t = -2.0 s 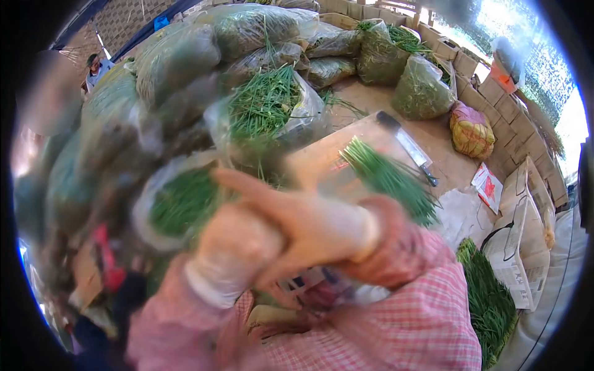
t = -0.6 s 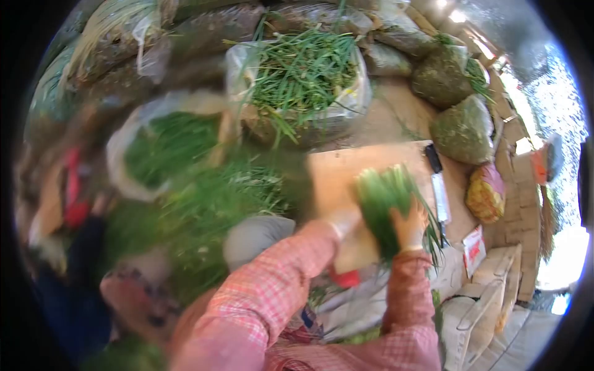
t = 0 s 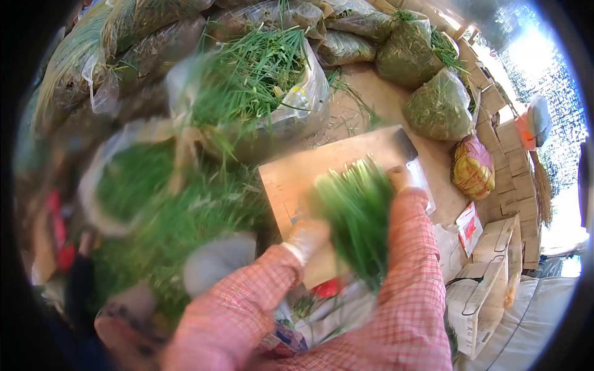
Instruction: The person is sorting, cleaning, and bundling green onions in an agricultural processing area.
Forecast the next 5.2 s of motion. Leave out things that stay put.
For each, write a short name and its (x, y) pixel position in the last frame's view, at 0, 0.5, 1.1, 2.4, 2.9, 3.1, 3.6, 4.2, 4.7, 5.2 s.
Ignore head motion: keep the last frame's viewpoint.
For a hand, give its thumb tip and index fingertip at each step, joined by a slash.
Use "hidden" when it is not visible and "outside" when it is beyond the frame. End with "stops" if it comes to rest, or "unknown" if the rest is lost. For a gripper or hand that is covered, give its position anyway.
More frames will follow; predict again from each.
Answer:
aligned bundle of cleaned green onions: (357, 215) (364, 217) (334, 189) (335, 200) (307, 162) stops
loose bunch of long green onions: hidden hidden hidden hidden hidden hidden hidden (154, 173) (153, 183) (141, 202)
left hand: (319, 230)/(318, 227) (328, 232)/(338, 213) (315, 205)/(314, 204) (298, 208)/(300, 200) (168, 208)/(168, 201) (173, 211)/(171, 203) (170, 209)/(168, 202) (167, 208)/(165, 202) (166, 201)/(165, 193) (166, 194)/(172, 190)
right hand: (386, 172)/(388, 173) (395, 187)/(397, 187) (365, 168)/(367, 169) (367, 137)/(371, 136) (161, 152)/(157, 150) (172, 130)/(168, 125) (168, 144)/(171, 128) (173, 153)/(168, 128) (179, 163)/(173, 157) (164, 203)/(159, 197)

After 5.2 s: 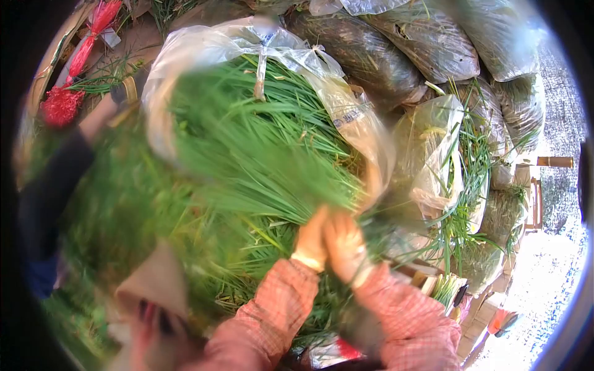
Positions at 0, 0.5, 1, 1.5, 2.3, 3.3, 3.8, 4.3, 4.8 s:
loose bunch of long green onions: (269, 176) (257, 182) (259, 183) (272, 174) (266, 208) (259, 354) outside hidden outside
left hand: (325, 212)/(332, 210) (317, 209)/(322, 204) (310, 216)/(325, 216) (308, 227)/(331, 216) (278, 281)/(304, 277) outside/(259, 366) outside unknown
right hand: (330, 236)/(329, 222) (345, 213)/(352, 151) (365, 150)/(362, 137) (343, 208)/(338, 193) (320, 177)/(324, 134) outside/(274, 361) outside outside outside

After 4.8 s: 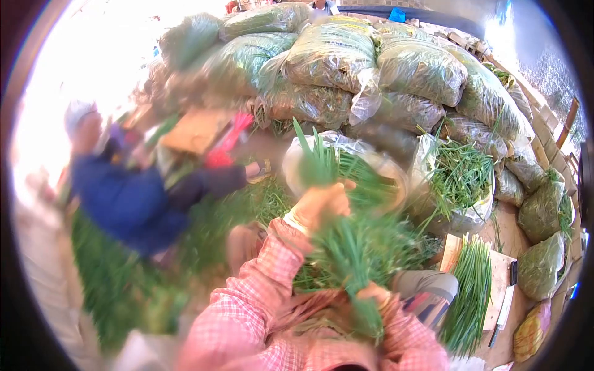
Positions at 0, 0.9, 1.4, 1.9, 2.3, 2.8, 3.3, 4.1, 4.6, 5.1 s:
loose bunch of long green onions: (342, 237) (344, 211) (295, 233) (288, 219) (296, 236) (252, 272) (254, 255) (262, 270) (264, 270) (257, 269)
left hand: (340, 183)/(351, 185) (389, 203)/(390, 211) (306, 205)/(315, 230) (202, 148)/(214, 180) (240, 141)/(252, 158) (202, 209)/(208, 221) (186, 232)/(199, 232) (185, 249)/(201, 248) (187, 251)/(201, 251) (182, 251)/(194, 253)
right hand: (356, 298)/(342, 284) (342, 235)/(360, 217) (346, 249)/(345, 247) (393, 245)/(391, 245) (343, 232)/(332, 228) (332, 295)/(319, 291) (394, 252)/(390, 240) (325, 299)/(311, 284) (357, 298)/(348, 268) (335, 273)/(344, 252)

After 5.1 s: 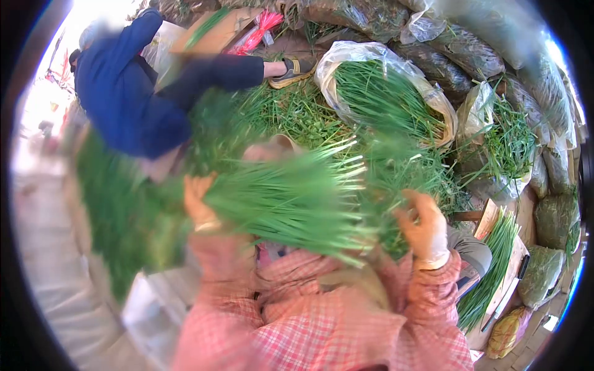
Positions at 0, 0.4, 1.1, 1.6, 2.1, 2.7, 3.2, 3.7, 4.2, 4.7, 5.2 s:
loose bunch of long green onions: (283, 199) (272, 207) (275, 213) (287, 216) (292, 212) (288, 212) (293, 213) (293, 212) (283, 223) (295, 224) (295, 221)
left hand: (186, 178)/(201, 180) (175, 180)/(188, 196) (208, 190)/(207, 184) (211, 188)/(213, 189) (196, 200)/(214, 197) (186, 209)/(209, 211) (195, 209)/(215, 201) (197, 205)/(215, 203) (212, 199)/(223, 199) (222, 201)/(236, 199) (214, 202)/(225, 201)
right hand: (390, 222)/(404, 197) (319, 195)/(318, 204) (354, 194)/(372, 178) (373, 172)/(367, 173) (441, 201)/(448, 195) (331, 211)/(332, 220) (461, 218)/(454, 222) (354, 216)/(353, 207) (378, 189)/(385, 151) (437, 181)/(432, 177) (312, 226)/(302, 214)

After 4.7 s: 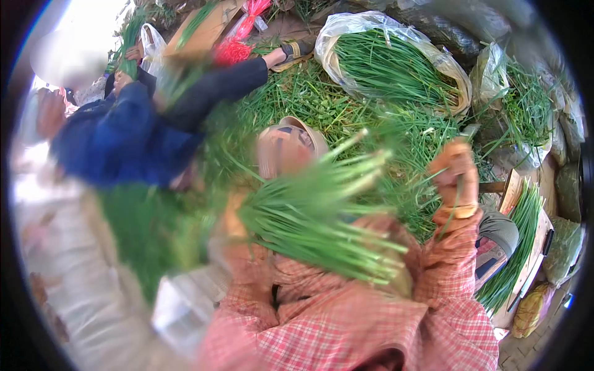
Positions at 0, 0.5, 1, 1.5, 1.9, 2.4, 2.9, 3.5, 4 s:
loose bunch of long green onions: (311, 211) (308, 210) (307, 200) (285, 208) (301, 201) (300, 198) (305, 200) (306, 200) (300, 209)
left hand: (233, 196)/(247, 192) (224, 199)/(235, 196) (217, 207)/(238, 204) (194, 216)/(212, 209) (215, 217)/(231, 206) (215, 226)/(233, 211) (228, 233)/(244, 220) (223, 234)/(234, 222) (209, 233)/(222, 238)
right hand: (459, 156)/(452, 152) (323, 216)/(312, 204) (473, 188)/(476, 171) (318, 203)/(328, 195) (441, 183)/(444, 178) (389, 226)/(379, 226) (391, 217)/(411, 200) (411, 235)/(411, 237) (441, 220)/(448, 193)

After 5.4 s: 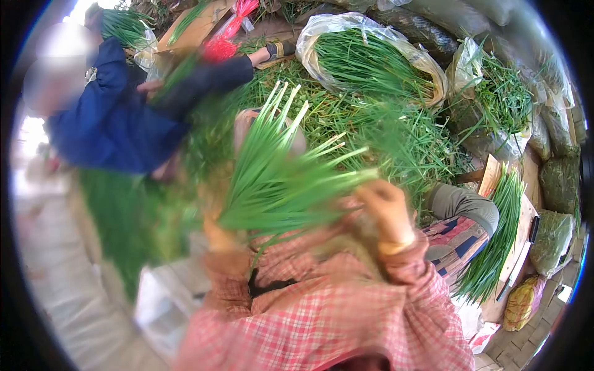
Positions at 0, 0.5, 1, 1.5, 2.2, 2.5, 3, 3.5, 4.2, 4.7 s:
loose bunch of long green onions: (280, 181) (282, 177) (284, 181) (280, 181) (269, 185) (253, 187) (214, 160) outside (452, 175) (420, 189)
left hand: (208, 208)/(223, 200) (215, 205)/(228, 200) (213, 208)/(230, 201) (198, 208)/(212, 196) (177, 199)/(190, 191) (165, 192)/(183, 194) (121, 130)/(138, 150) unknown
right hand: (369, 192)/(370, 192) (353, 187)/(358, 163) (431, 164)/(431, 164) (419, 144)/(418, 147) (338, 179)/(348, 161) (300, 174)/(308, 173) (441, 142)/(435, 145) (354, 183)/(341, 185) (447, 217)/(428, 198) (413, 252)/(409, 226)

